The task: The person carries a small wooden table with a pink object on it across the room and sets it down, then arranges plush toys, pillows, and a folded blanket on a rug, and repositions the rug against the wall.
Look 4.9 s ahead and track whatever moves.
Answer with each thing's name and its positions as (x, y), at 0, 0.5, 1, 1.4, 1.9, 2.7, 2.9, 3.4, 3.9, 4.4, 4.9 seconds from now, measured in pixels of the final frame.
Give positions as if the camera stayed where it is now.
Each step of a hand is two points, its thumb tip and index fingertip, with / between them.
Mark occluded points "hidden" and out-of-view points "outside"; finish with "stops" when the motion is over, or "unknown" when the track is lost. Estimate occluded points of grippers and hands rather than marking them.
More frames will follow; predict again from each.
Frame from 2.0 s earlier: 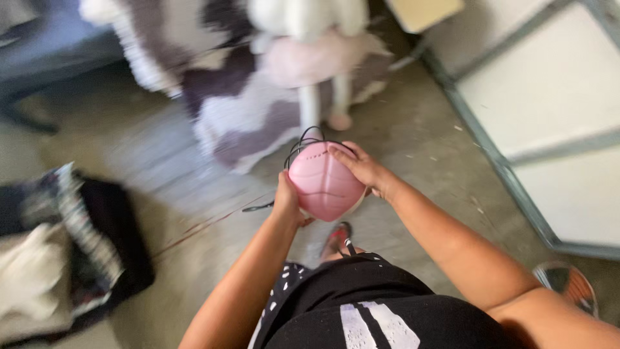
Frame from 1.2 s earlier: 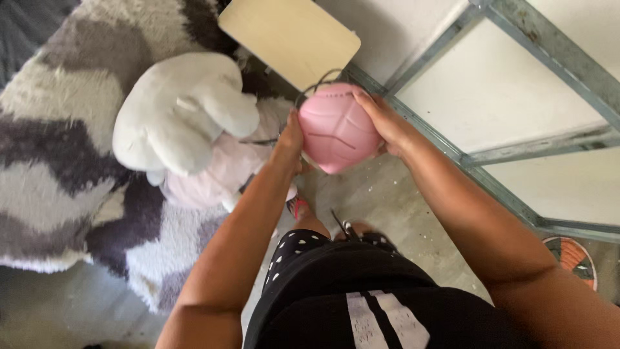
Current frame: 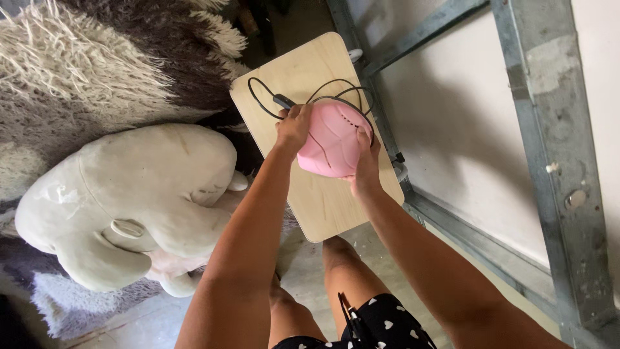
pink lamp with black cord: (332, 138) (338, 135) (214, 230) stops
fluffy white plush cat: outside outside outside outside outside outside outside outside outside outside (91, 291)
left hand: (309, 114)/(314, 100) (318, 98)/(312, 96) (303, 120)/(288, 108) (120, 246)/(127, 224) outside outside outside outside outside outside outside
right hand: (362, 131)/(370, 131) (366, 131)/(374, 132) (372, 128)/(418, 105) (96, 265)/(56, 213) outside outside outside outside outside outside outside

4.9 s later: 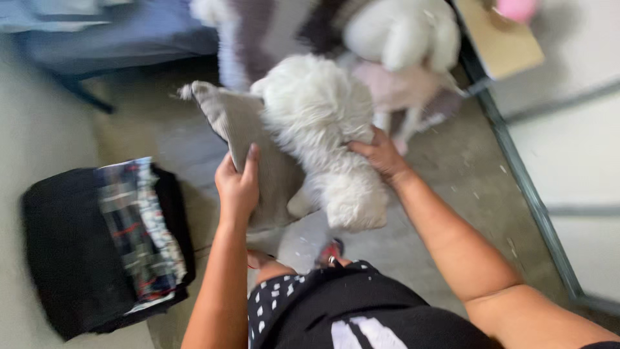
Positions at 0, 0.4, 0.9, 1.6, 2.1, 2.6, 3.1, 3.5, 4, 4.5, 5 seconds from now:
fluffy white plush cat: (325, 136) (450, 165) (406, 125) (401, 81) outside outside (530, 52) (527, 50) (517, 47) stops
small gray pillow: (254, 155) (345, 134) (320, 74) (293, 79) (280, 79) stops
left hand: (253, 149)/(256, 150) (344, 104)/(336, 101) (316, 53)/(314, 52) (343, 54)/(325, 50) outside outside (514, 66)/(483, 62) (503, 50)/(481, 45) (492, 37)/(472, 41) (421, 91)/(410, 89) (339, 223)/(327, 222)
right hand: (348, 146)/(342, 129) (459, 166)/(454, 155) (415, 125)/(412, 118) (413, 81)/(409, 79) (507, 0)/(502, 2) (555, 10)/(552, 1) (528, 65)/(518, 75) (529, 66)/(519, 74) (513, 61)/(506, 71) (426, 83)/(419, 92) (355, 209)/(345, 216)

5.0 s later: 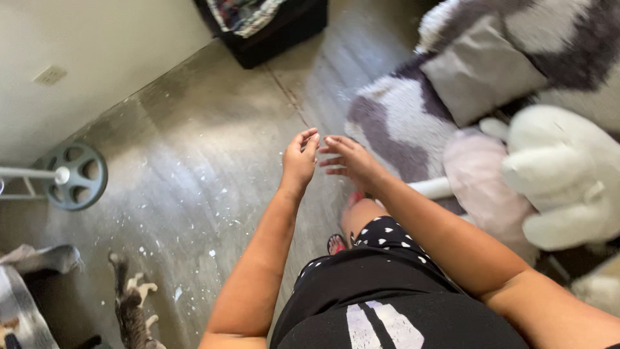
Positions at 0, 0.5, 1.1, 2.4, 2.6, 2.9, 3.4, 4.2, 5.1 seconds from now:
stack of folded blankets: (254, 19) (254, 19) (254, 19) (278, 3) (278, 9) (274, 10) (279, 20) (340, 63) (357, 15)
left hand: (316, 136)/(315, 131) (248, 43)/(249, 44) outside outside outside outside outside/(251, 9) outside (302, 7)/(306, 17)
right hand: (332, 140)/(324, 141) (256, 27)/(257, 39) outside (302, 43)/(304, 44) (298, 46)/(296, 46) (303, 51)/(296, 47) (298, 60)/(287, 55) (325, 89)/(320, 83) (384, 48)/(408, 48)

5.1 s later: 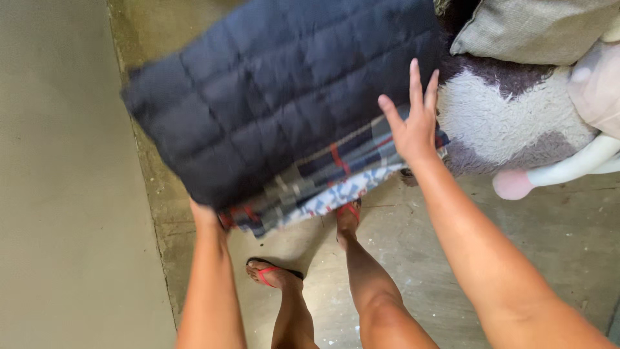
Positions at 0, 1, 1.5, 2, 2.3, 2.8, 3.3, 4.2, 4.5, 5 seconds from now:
stack of folded blankets: (295, 111) (295, 51) (283, 8) stops
left hand: (196, 174)/(207, 165) (283, 89)/(264, 98) (278, 117)/(263, 125) (388, 266)/(384, 244) outside outside outside outside outside outside
right hand: (381, 101)/(417, 61) (393, 87)/(370, 91) (392, 107)/(386, 131) (488, 233)/(461, 226) outside/(501, 346) outside outside outside outside outside

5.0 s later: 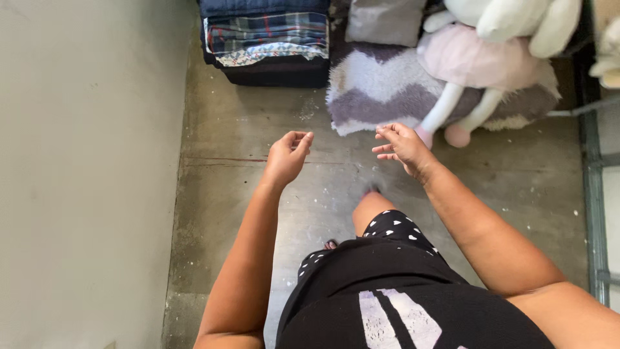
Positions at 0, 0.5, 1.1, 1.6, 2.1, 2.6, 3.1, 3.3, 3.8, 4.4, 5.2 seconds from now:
stack of folded blankets: (266, 29) (266, 29) (266, 29) (279, 35) (289, 45) (284, 68) (229, 119) (211, 130) (203, 130) (202, 136) (201, 123)
left hand: (311, 135)/(308, 138) (271, 38)/(271, 48) outside/(212, 11) (206, 20)/(221, 35) (213, 37)/(218, 53) (206, 83)/(217, 90) (172, 136)/(184, 131) (166, 155)/(175, 148) (203, 160)/(206, 155) (193, 153)/(199, 149) (263, 4)/(272, 13)
right hand: (382, 127)/(379, 133) (321, 29)/(324, 39) outside/(324, 14) (334, 0)/(334, 19) (335, 9)/(331, 24) (316, 17)/(313, 31) (239, 37)/(244, 54) (202, 39)/(208, 57) (216, 77)/(223, 81) (203, 78)/(210, 83) outside/(313, 8)

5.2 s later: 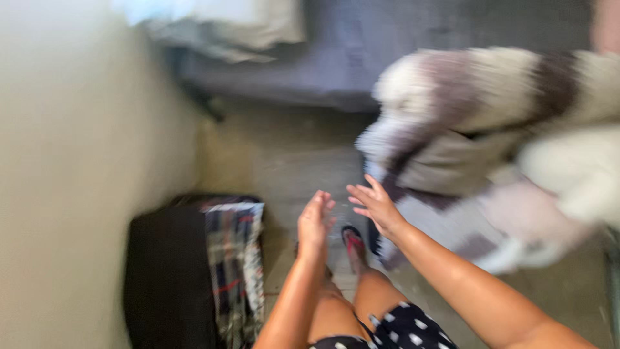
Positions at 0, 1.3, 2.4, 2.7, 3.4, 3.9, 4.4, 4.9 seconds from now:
left hand: (317, 199)/(321, 193) outside outside outside outside outside outside outside
right hand: (354, 190)/(369, 178) outside outside outside outside outside outside outside

